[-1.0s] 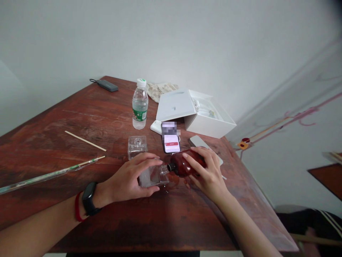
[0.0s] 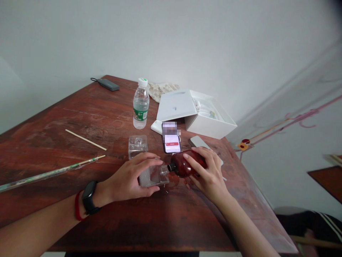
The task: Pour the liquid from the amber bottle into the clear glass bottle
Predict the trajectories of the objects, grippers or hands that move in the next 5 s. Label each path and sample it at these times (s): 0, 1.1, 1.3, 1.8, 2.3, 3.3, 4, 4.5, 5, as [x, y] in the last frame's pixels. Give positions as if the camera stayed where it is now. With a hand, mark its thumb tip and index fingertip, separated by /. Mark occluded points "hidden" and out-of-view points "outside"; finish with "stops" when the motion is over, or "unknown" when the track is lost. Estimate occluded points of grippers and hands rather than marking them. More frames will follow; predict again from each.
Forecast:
right hand: [189, 167]/[185, 154] [190, 168]/[184, 155] [189, 168]/[184, 155] [188, 168]/[184, 154] [185, 170]/[183, 153] [180, 169]/[195, 144] [180, 170]/[191, 143] [179, 173]/[188, 144] [179, 174]/[189, 144]

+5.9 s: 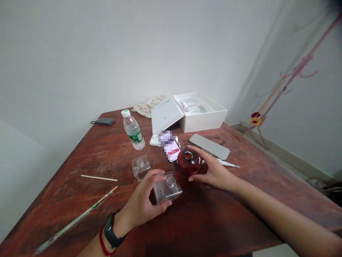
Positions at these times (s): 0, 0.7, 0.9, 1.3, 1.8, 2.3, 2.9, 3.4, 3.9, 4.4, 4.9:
right hand: [189, 178]/[186, 147] [189, 177]/[188, 147] [189, 177]/[189, 146] [190, 175]/[190, 145] [191, 171]/[193, 145] stops

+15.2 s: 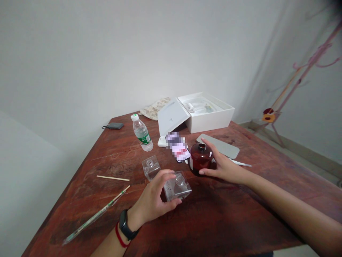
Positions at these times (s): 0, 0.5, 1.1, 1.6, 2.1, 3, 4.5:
right hand: [198, 171]/[201, 138] [198, 172]/[200, 138] [200, 173]/[201, 139] [226, 136]/[220, 151] [222, 140]/[229, 152] [226, 132]/[229, 145] [221, 137]/[226, 144]

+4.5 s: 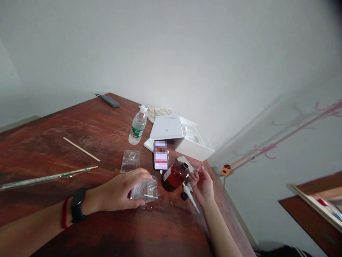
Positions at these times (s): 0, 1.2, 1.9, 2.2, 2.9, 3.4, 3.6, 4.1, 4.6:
right hand: [199, 166]/[199, 173] [198, 166]/[195, 171] [205, 172]/[192, 168] [201, 170]/[190, 167] [194, 170]/[184, 168] [195, 170]/[186, 168] [193, 169]/[192, 166] [192, 181]/[193, 175] [194, 188]/[190, 181]

